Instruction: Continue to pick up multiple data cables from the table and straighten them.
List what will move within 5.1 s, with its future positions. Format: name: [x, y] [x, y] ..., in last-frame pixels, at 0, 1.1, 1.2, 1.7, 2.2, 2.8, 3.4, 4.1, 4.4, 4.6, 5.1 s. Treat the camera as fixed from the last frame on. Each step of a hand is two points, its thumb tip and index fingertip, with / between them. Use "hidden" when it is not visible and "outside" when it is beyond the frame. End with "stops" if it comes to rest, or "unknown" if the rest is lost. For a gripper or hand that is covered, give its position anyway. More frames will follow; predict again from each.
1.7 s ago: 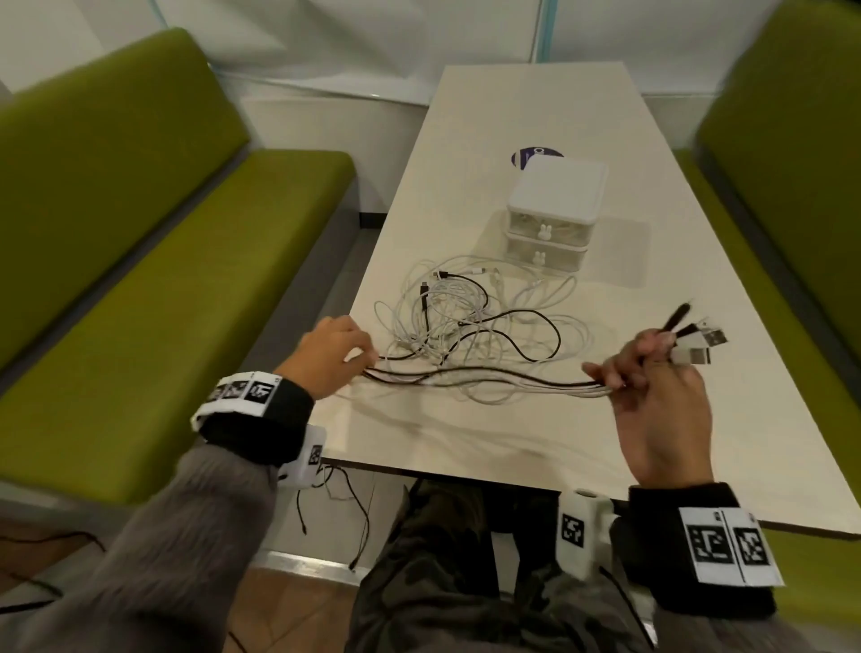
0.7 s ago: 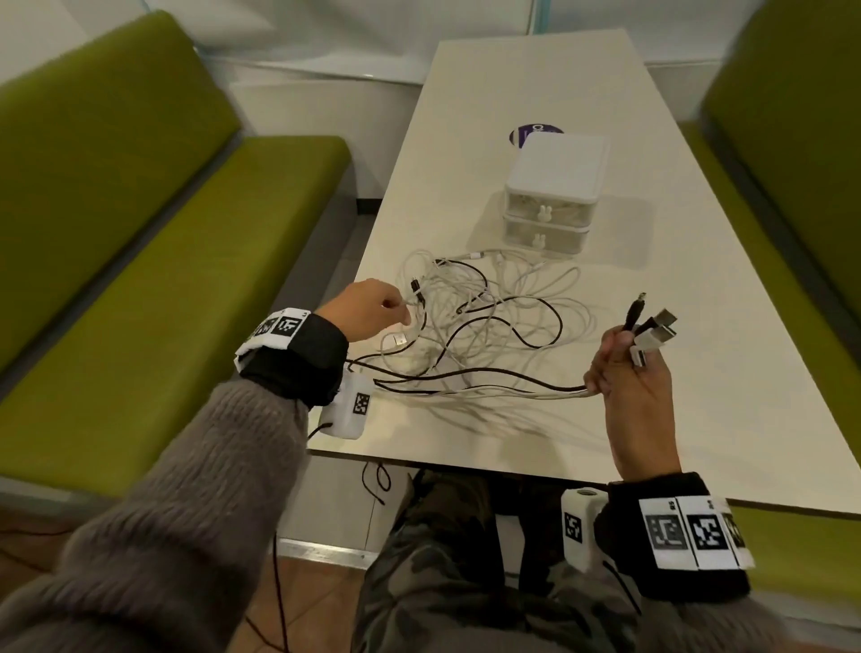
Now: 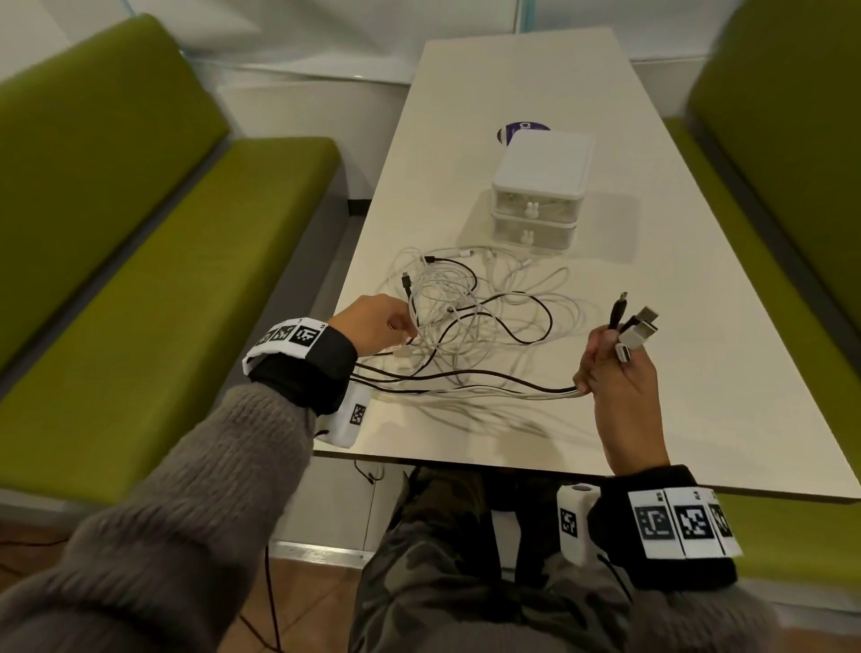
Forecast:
bundle of black and white data cables: [573, 390] [578, 388] [581, 388] [571, 387] [575, 383] [611, 372] [612, 371] [628, 384] stops
white USB cable: [414, 323] [478, 212] [478, 219] [588, 325] [589, 330] [537, 319] [601, 213] [543, 316] [562, 274] [590, 211] [597, 221]
left hand: [408, 336]/[412, 333] [449, 147]/[455, 150] [458, 137]/[459, 150] [577, 322]/[582, 314] [585, 348]/[585, 344] [456, 274]/[458, 293] [567, 198]/[571, 188] [485, 307]/[484, 304] [498, 243]/[511, 251] [570, 150]/[596, 141] [543, 248]/[547, 250]
right hand: [603, 334]/[591, 349] [608, 338]/[590, 344] [605, 348]/[591, 343] [600, 330]/[583, 348] [609, 326]/[584, 331] [703, 310]/[664, 336] [652, 307]/[638, 318] [683, 319]/[661, 313] [679, 319]/[657, 307] [674, 320]/[664, 304] [678, 320]/[653, 310]

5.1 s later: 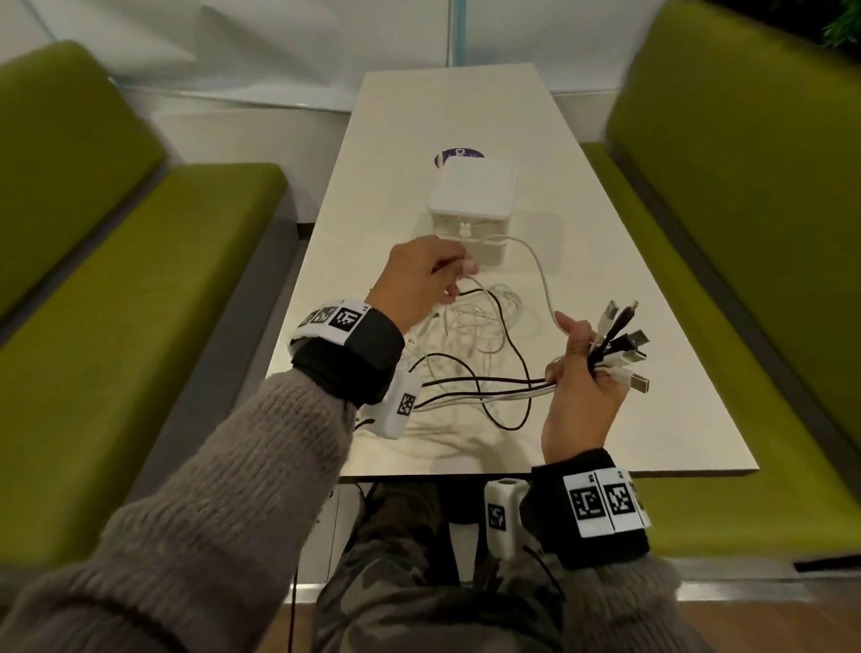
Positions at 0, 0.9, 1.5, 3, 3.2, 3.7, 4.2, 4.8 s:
bundle of black and white data cables: [549, 385] [516, 399] [514, 395] [500, 404] [508, 399] [539, 388] [525, 402] [506, 424]
white USB cable: [511, 240] [493, 347] [470, 348] [509, 338] [503, 337] [516, 312] [509, 312] [235, 333]
left hand: [469, 265]/[472, 267] [477, 347]/[472, 344] [428, 337]/[430, 341] [494, 335]/[502, 335] [484, 334]/[487, 333] [432, 291]/[445, 295] [458, 296]/[451, 327] [83, 340]/[103, 375]
right hand: [585, 324]/[564, 316] [535, 325]/[514, 339] [536, 333]/[525, 340] [512, 316]/[499, 339] [525, 327]/[516, 334] [596, 313]/[583, 322] [523, 323]/[537, 335] [531, 333]/[504, 355]

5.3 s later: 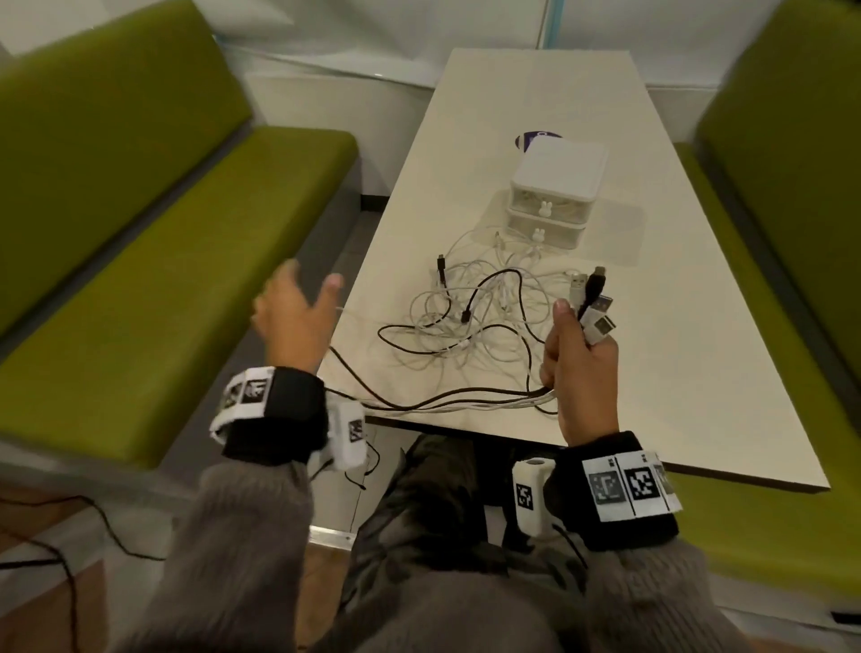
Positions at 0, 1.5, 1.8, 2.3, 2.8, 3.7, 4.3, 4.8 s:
bundle of black and white data cables: [541, 396] hidden [425, 378] [547, 373] [597, 374] [610, 378] stops
left hand: [339, 271]/[299, 261] [509, 375]/[510, 368] [454, 439]/[447, 408] [302, 363]/[284, 384] [409, 300]/[421, 302] [495, 323]/[481, 308] [508, 279]/[531, 269] [467, 348]/[473, 333]
right hand: [560, 304]/[572, 338] [465, 309]/[473, 314] [400, 304]/[437, 345] [595, 305]/[620, 350] [639, 307]/[637, 340] [644, 311]/[643, 357] stops

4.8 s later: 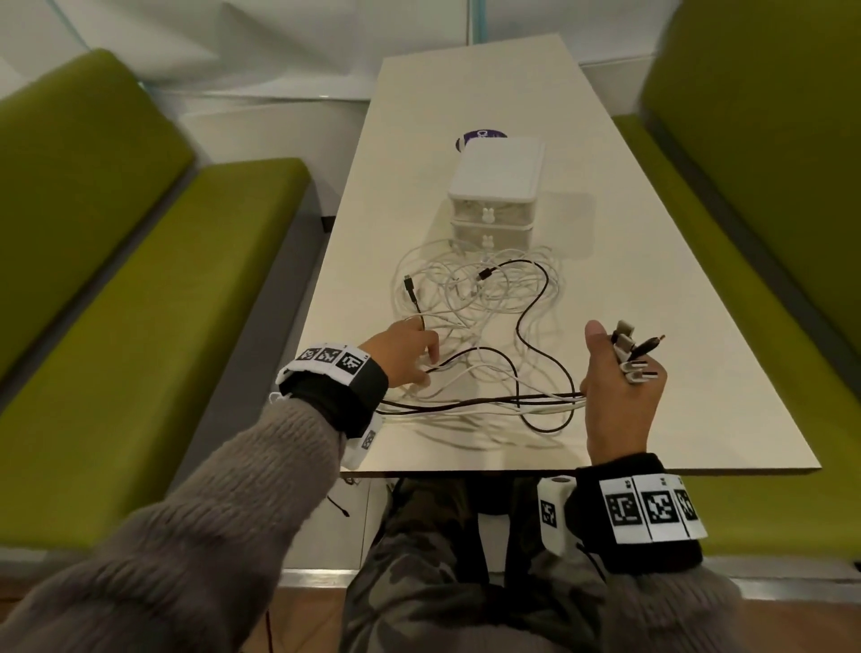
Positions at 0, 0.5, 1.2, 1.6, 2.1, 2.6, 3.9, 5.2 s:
bundle of black and white data cables: [573, 400] [571, 382] [556, 379] [572, 376] [588, 385] [598, 380] [571, 392] [566, 389]
white USB cable: [433, 366] [414, 254] [542, 353] [512, 320] [520, 290] [523, 318] [532, 200] [550, 334]
left hand: [428, 378]/[432, 360] [414, 212]/[412, 216] [544, 362]/[536, 360] [460, 305]/[464, 306] [460, 254]/[454, 249] [434, 265]/[431, 263] [472, 174]/[469, 167] [490, 330]/[487, 323]
right hand: [594, 324]/[601, 371] [590, 339]/[596, 330] [575, 319]/[550, 339] [625, 318]/[607, 340] [651, 329]/[631, 346] [669, 336]/[639, 351] [644, 327]/[623, 323] [621, 317]/[597, 328]

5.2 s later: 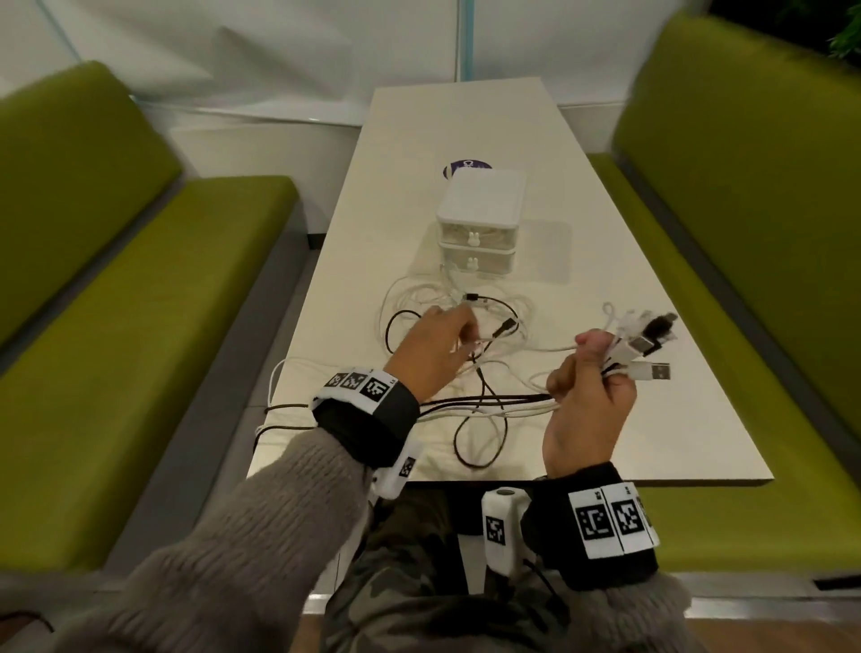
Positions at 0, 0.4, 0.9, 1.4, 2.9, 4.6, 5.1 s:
bundle of black and white data cables: [546, 400] [555, 396] [551, 410] [554, 411] [556, 416] [485, 433] [504, 433]
white USB cable: [531, 349] [542, 347] [516, 299] [519, 243] [358, 246] hidden hidden
left hand: [476, 345]/[473, 339] [487, 361]/[500, 337] [477, 280]/[463, 283] [489, 215]/[473, 208] [297, 249]/[309, 271] [556, 353]/[549, 280] [583, 394]/[577, 351]
right hand: [596, 334]/[575, 344] [617, 330]/[590, 344] [602, 330]/[578, 337] [608, 337]/[590, 343] [612, 329]/[580, 353] [497, 332]/[495, 354] unknown

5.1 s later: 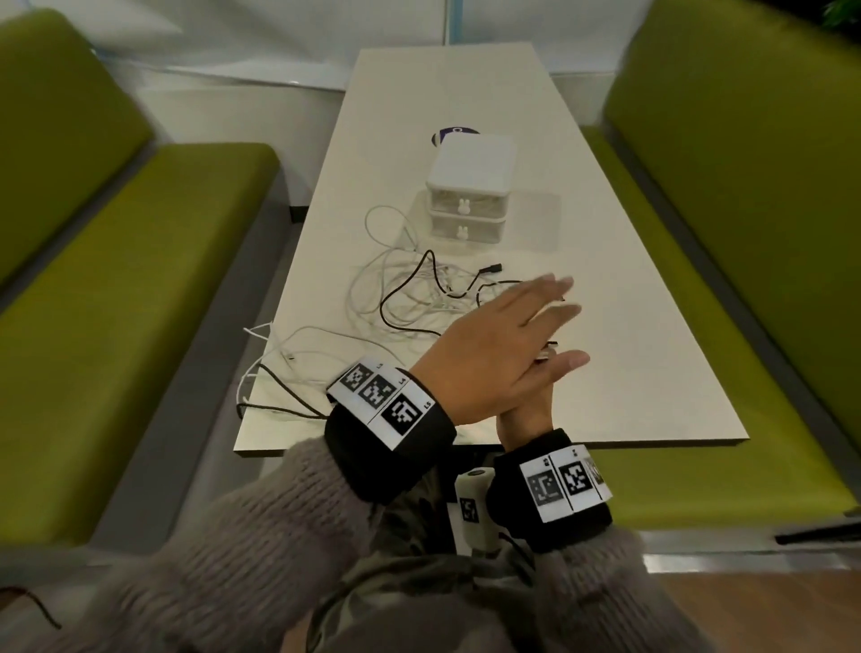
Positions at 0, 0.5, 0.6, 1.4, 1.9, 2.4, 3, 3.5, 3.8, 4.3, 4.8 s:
bundle of black and white data cables: [494, 395] [507, 397] [516, 398] [519, 372] [508, 372] [512, 364] [503, 364] [556, 361] [540, 371] [510, 390] [550, 368]
black data cable: [397, 320] [397, 320] [492, 315] [576, 210] [505, 303] [423, 331] [412, 306] [444, 335] [426, 299] [478, 327] [485, 250]
left hand: [574, 352]/[568, 313] [532, 284]/[545, 279] [477, 269]/[484, 278] [526, 29]/[554, 5] [487, 294]/[492, 314] [395, 324]/[390, 337] [501, 323]/[500, 339] [423, 326]/[397, 350] [389, 270]/[376, 290] [468, 296]/[470, 287] [424, 235]/[433, 254]

